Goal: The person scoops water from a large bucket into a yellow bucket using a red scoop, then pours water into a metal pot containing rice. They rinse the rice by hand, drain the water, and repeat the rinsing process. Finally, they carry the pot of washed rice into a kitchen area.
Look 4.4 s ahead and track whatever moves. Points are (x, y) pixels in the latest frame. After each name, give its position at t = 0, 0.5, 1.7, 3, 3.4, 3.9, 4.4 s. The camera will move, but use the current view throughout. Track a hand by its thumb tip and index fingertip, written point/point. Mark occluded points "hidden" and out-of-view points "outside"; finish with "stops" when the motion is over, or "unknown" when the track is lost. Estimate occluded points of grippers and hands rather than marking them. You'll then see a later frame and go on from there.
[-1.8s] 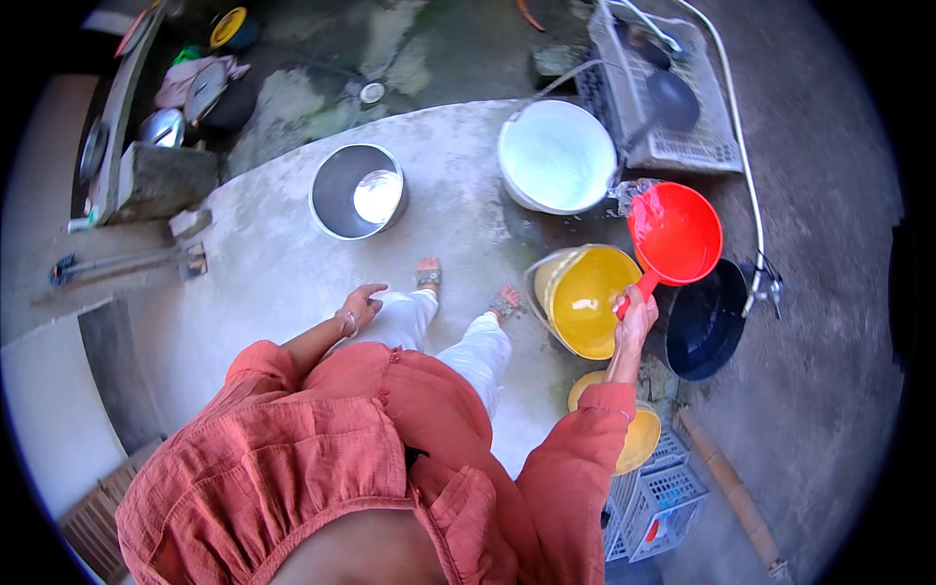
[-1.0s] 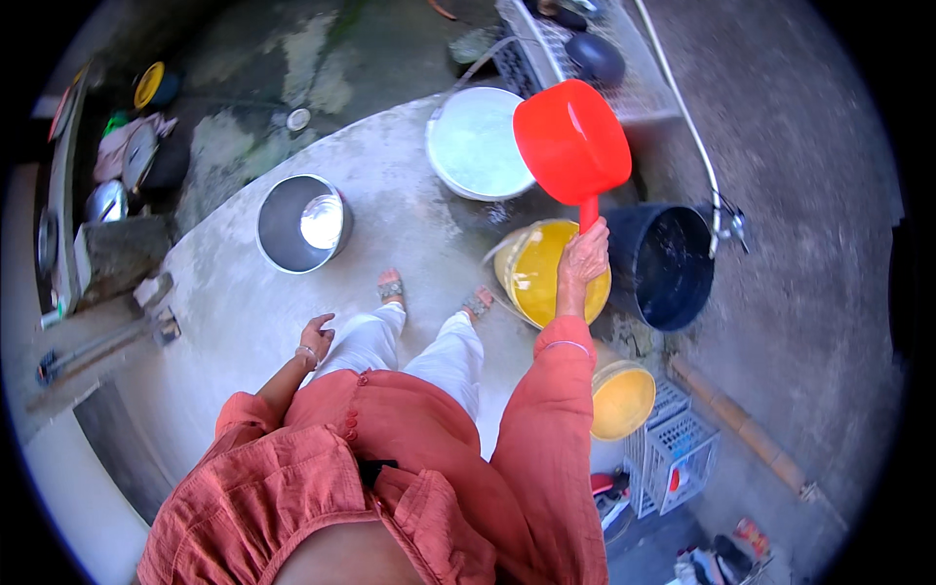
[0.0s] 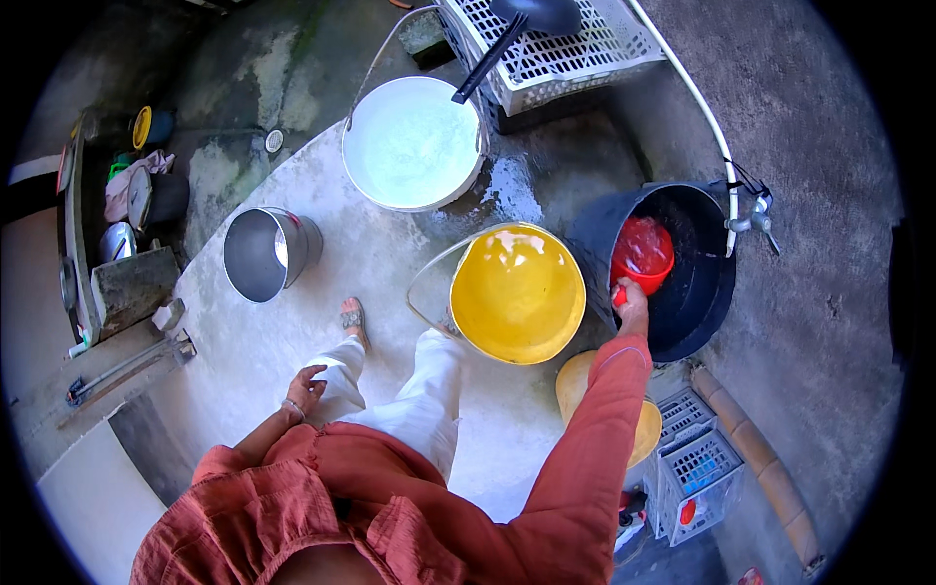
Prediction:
red plastic scoop: (641, 256) (667, 269) (432, 124) (641, 246) (658, 255) (616, 244) (498, 169)
left hand: (322, 385)/(323, 369) (319, 366)/(323, 348) (271, 369)/(273, 354) (322, 383)/(325, 366) (320, 371)/(324, 354) (294, 356)/(298, 340) (268, 366)/(270, 351)
right hand: (618, 278)/(622, 281) (632, 308)/(631, 309) (440, 235)/(456, 224) (616, 271)/(618, 273) (631, 304)/(631, 303) (559, 330)/(568, 325) (460, 256)/(473, 256)

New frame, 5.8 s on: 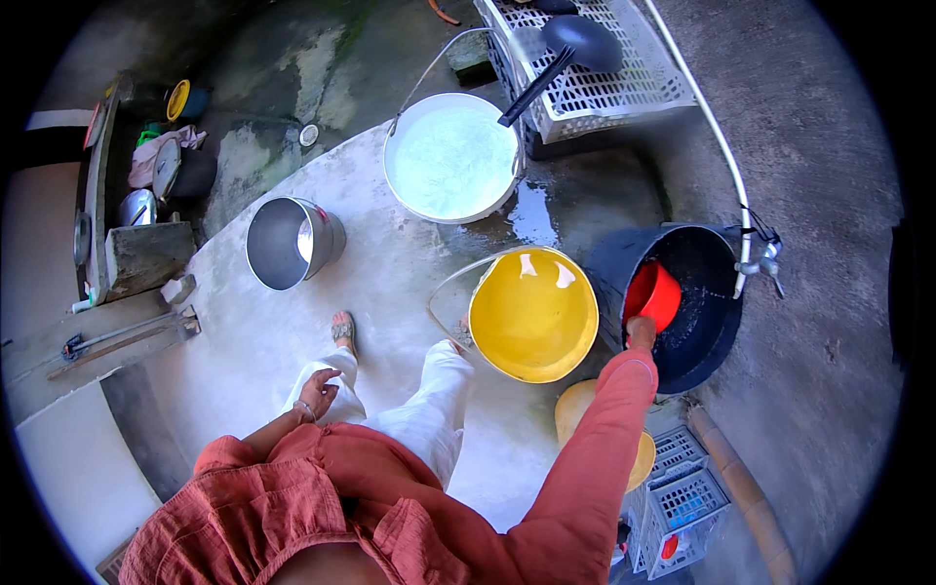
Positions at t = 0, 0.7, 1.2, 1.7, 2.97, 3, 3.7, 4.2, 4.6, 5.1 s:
red plastic scoop: (652, 295) (680, 297) (614, 259) (497, 206) (614, 271) (625, 298) (449, 151) (462, 155) (453, 155) (341, 161)
left hand: (335, 388)/(339, 373) (342, 377)/(346, 361) (330, 358)/(335, 343) (280, 361)/(282, 347) (272, 349)/(274, 335) (274, 349)/(276, 334) (280, 342)/(283, 326) (286, 360)/(286, 344) (282, 358)/(283, 343) (281, 350)/(282, 335)
right hand: (638, 324)/(635, 328) (646, 342)/(646, 341) (564, 343)/(572, 338) (462, 259)/(467, 262) (522, 342)/(547, 355) (527, 355)/(552, 369) (484, 238)/(490, 224) (492, 183)/(501, 181) (479, 206)/(481, 207) (358, 236)/(365, 223)

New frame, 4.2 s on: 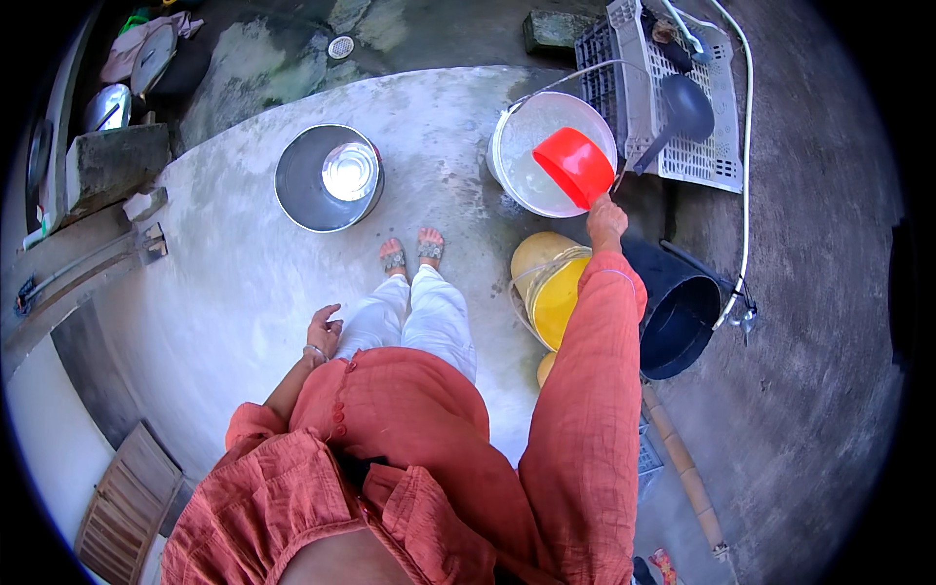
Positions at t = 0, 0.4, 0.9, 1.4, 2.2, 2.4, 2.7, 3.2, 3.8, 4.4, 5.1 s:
red plastic scoop: (575, 167) (564, 162) (480, 139) (323, 152) (578, 183) (577, 176) (567, 164) (551, 144) (400, 140) (473, 123) (576, 151)
left hand: (338, 325)/(337, 307) (338, 324)/(337, 307) (339, 317)/(339, 299) (317, 343)/(314, 326) (324, 327)/(323, 309) (326, 328)/(326, 311) (327, 336)/(325, 319) (328, 336)/(328, 318) (336, 335)/(334, 318) stops
right hand: (598, 205)/(601, 204) (578, 218)/(578, 218) (486, 226)/(493, 214) (377, 197)/(376, 185) (535, 247)/(552, 247) (545, 234)/(561, 234) (539, 208)/(556, 208) (522, 181)/(526, 183) (403, 218)/(418, 207) (453, 204)/(472, 196) (596, 204)/(599, 200)

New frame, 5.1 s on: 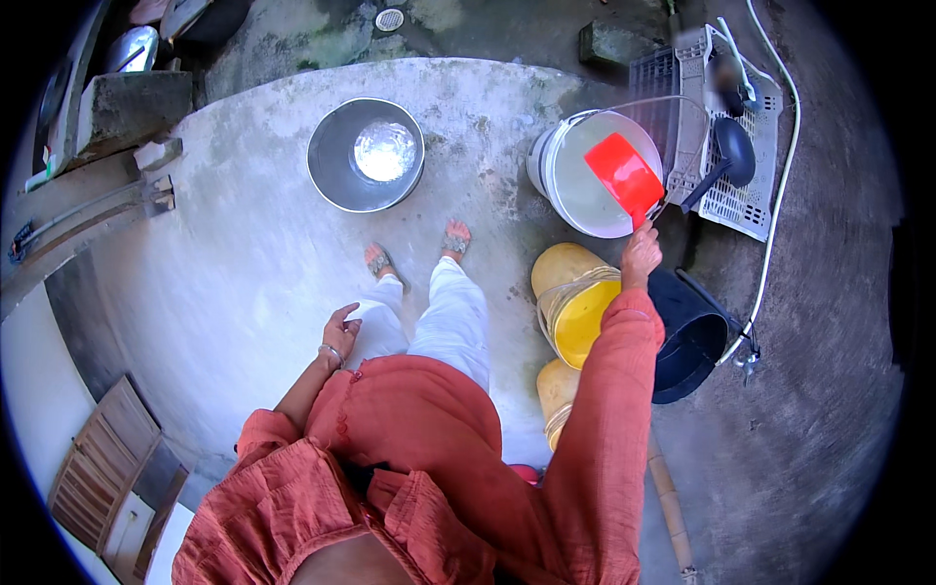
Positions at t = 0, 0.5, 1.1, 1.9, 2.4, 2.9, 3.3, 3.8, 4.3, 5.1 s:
red plastic scoop: (624, 174) (613, 189) (561, 167) (372, 144) (617, 185) (606, 167) (606, 167) (606, 167) hidden hidden
deep metal pot: (366, 155) (366, 155) (366, 155) (366, 155) (366, 155) (366, 155) (359, 156) (267, 138) (120, 132) hidden
left hand: (358, 324)/(357, 306) (360, 323)/(360, 306) (368, 318)/(369, 301) (350, 338)/(348, 323) (347, 334)/(347, 318) (348, 308)/(346, 289) (277, 296)/(272, 280) (225, 295)/(219, 284) (153, 173)/(171, 168) (38, 193)/(32, 193)
right hand: (639, 233)/(643, 229) (638, 226)/(639, 225) (552, 251)/(558, 238) (421, 192)/(418, 168) (555, 213)/(564, 214) (450, 195)/(455, 200) (416, 180)/(420, 187) (318, 132)/(328, 138) (141, 96)/(147, 100) (52, 117)/(53, 119)

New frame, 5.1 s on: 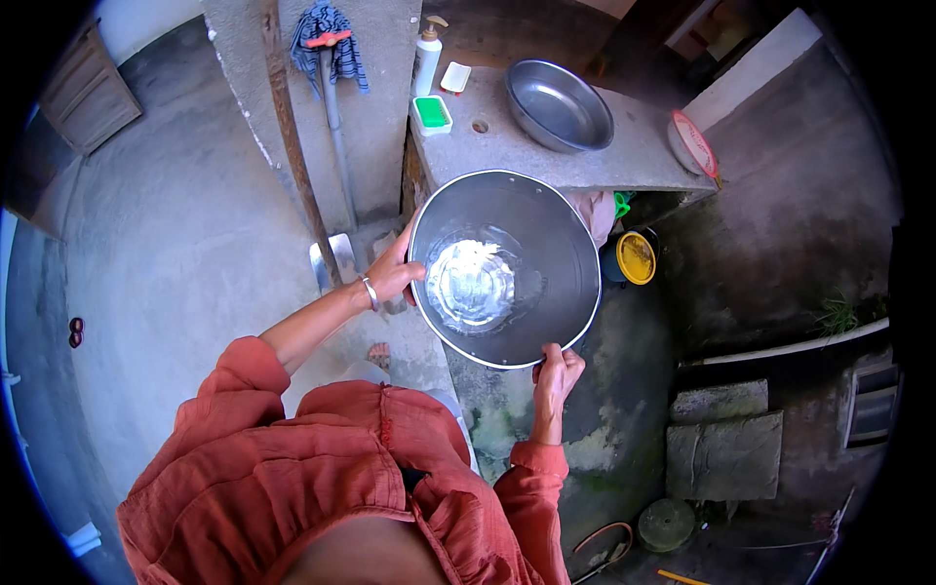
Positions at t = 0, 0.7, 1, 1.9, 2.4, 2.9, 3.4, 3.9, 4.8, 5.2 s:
deep metal pot: (503, 269) (505, 210) (500, 202) (505, 215) stops
left hand: (421, 276)/(423, 208) (425, 223)/(429, 169) (423, 215)/(425, 164) (451, 178)/(463, 184) (483, 177)/(493, 182) (480, 178)/(494, 194) (479, 166)/(476, 179) (507, 159)/(511, 173) (452, 176)/(461, 176) (499, 208)/(505, 204)
right hand: (550, 347)/(548, 362) (555, 283)/(550, 310) (530, 238)/(537, 256) (471, 173)/(457, 181) (485, 173)/(465, 187) (473, 188)/(475, 193) (451, 168)/(451, 183) (471, 175)/(473, 178) (488, 167)/(476, 175) (487, 169)/(476, 180)

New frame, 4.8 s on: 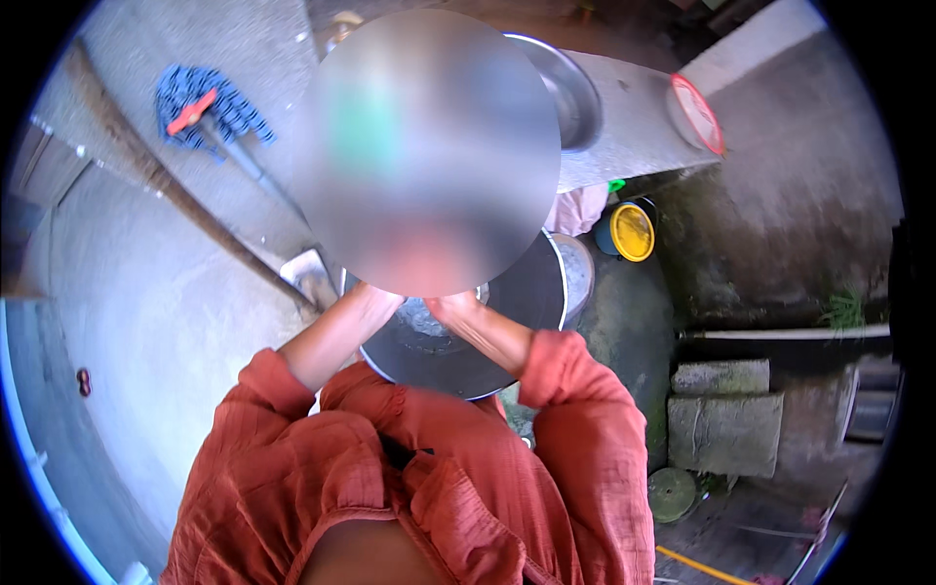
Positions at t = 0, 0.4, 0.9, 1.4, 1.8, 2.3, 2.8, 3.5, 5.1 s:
left hand: (409, 232)/(418, 233) (467, 270)/(475, 262) (470, 249)/(473, 263) (479, 244)/(468, 262) (476, 255)/(475, 255) (448, 261)/(439, 234) (465, 240)/(461, 253) (439, 252)/(443, 258) (456, 253)/(459, 258)
right hand: (443, 236)/(426, 252) (432, 258)/(424, 267) (465, 232)/(443, 232) (475, 231)/(453, 234) (480, 239)/(454, 236) (431, 266)/(432, 274) (442, 250)/(427, 248) (423, 278)/(426, 275) (465, 240)/(445, 243)

